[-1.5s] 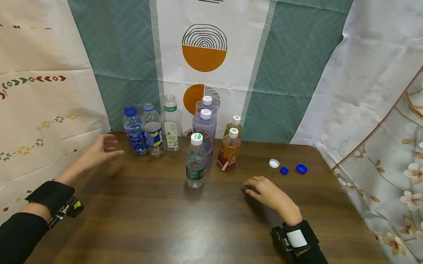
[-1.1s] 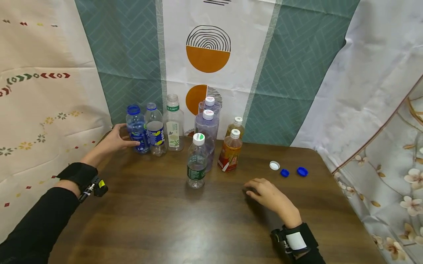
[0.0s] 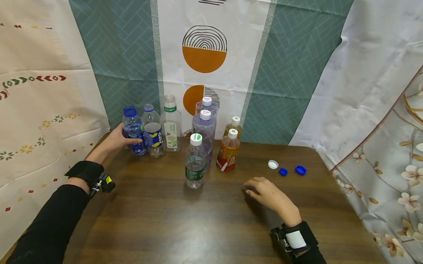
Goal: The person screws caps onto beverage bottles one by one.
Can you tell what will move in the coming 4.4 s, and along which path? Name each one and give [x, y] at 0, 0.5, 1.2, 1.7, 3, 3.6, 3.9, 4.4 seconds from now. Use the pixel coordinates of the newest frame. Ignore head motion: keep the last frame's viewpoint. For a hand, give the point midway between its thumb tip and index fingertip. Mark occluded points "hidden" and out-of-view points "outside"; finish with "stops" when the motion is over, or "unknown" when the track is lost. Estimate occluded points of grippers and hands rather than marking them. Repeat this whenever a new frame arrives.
blue wide-mouth bottle: [134, 132] [134, 132] [125, 135] [128, 146] [165, 173] [196, 189] [213, 190] [230, 175]
left hand: [134, 130] [132, 131] [127, 133] [128, 144] [164, 170] [196, 187] [213, 187] [230, 176]

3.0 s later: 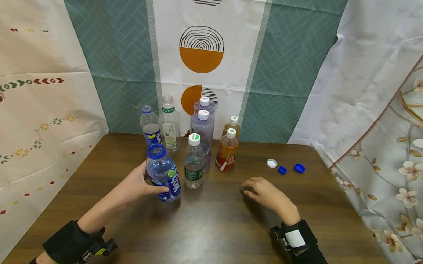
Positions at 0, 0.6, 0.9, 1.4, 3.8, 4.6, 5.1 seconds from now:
blue wide-mouth bottle: [163, 174] [195, 189] [212, 189] [229, 174] [230, 168] stops
large blue bottle cap: [299, 168] [299, 168] [299, 168] [299, 168] [299, 168] [295, 168] [284, 154]
left hand: [163, 171] [195, 187] [212, 186] [229, 175] [228, 168] stops

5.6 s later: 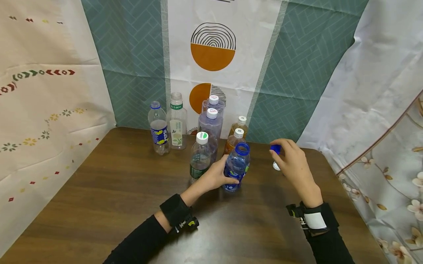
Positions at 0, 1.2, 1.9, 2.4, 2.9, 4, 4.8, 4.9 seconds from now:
large blue bottle cap: [276, 149] [245, 143] [243, 145] [243, 147] stops
right hand: [271, 148] [241, 145] [241, 149] stops

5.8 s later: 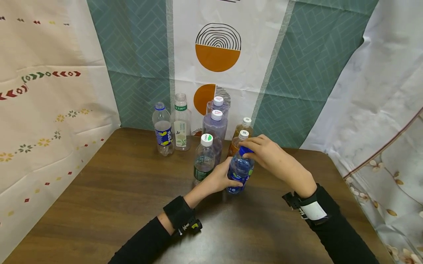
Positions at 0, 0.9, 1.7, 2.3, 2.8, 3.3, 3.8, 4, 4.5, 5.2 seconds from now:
clear bottle with blue and yellow label: [163, 130] [163, 130] [163, 130] [163, 130] [163, 130] [163, 130] [163, 129] [163, 129] [163, 129] [156, 122]
left hand: [239, 171] [239, 168] [237, 161] [217, 141] [158, 115] [153, 126] [158, 129] [158, 129] [162, 130] [155, 123]
right hand: [240, 151] [261, 166] [260, 170] [259, 172] [259, 174] [260, 179] [262, 182] stops

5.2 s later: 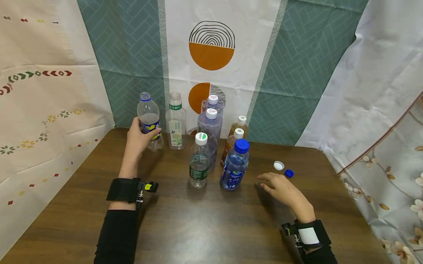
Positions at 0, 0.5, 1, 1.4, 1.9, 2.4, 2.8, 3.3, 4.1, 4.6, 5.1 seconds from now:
clear bottle with blue and yellow label: [150, 122] [151, 114] [154, 108] [170, 116] [208, 142] [240, 170] [242, 182] [242, 187] [240, 184] stops
left hand: [149, 122] [150, 116] [157, 113] [173, 125] [210, 150] [238, 176] [240, 188] [240, 194] [239, 187] stops
right hand: [258, 182] [258, 183] [257, 184] [257, 184] [257, 184] [257, 184] [258, 185] [267, 178] [283, 174] [282, 180] [284, 180]

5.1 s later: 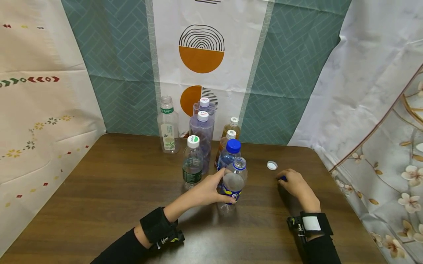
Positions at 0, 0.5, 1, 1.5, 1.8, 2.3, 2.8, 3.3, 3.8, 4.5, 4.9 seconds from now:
small blue bottle cap: [283, 178] [283, 173] [277, 169] [272, 169] [268, 167] [253, 166] [242, 161] [241, 161] [240, 163] stops
right hand: [277, 180] [275, 173] [271, 169] [265, 168] [260, 166] [248, 167] [237, 163] stops

